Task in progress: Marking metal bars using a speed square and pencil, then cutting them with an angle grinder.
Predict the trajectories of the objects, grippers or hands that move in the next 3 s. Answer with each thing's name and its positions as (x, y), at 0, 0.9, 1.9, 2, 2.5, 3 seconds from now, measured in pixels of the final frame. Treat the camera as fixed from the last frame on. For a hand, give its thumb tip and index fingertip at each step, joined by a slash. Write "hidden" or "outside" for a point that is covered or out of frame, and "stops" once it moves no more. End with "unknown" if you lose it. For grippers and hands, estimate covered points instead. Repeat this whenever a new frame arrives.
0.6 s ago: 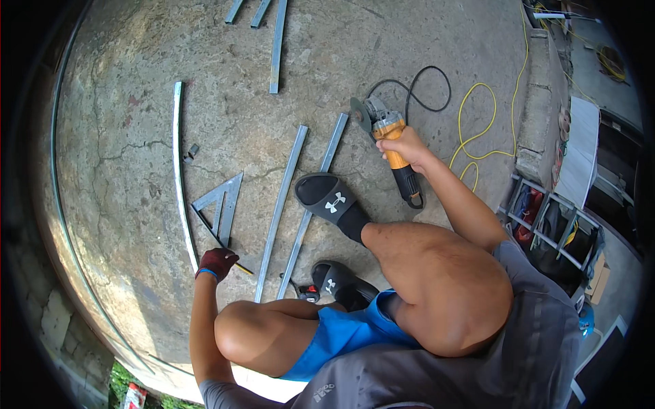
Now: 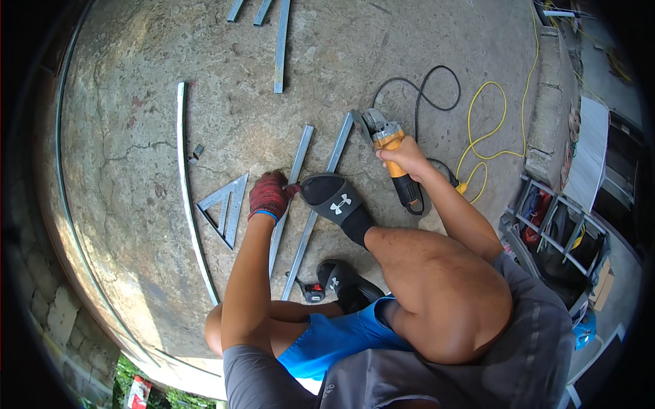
left hand: (297, 188)/(281, 181) (336, 159)/(311, 142) stops

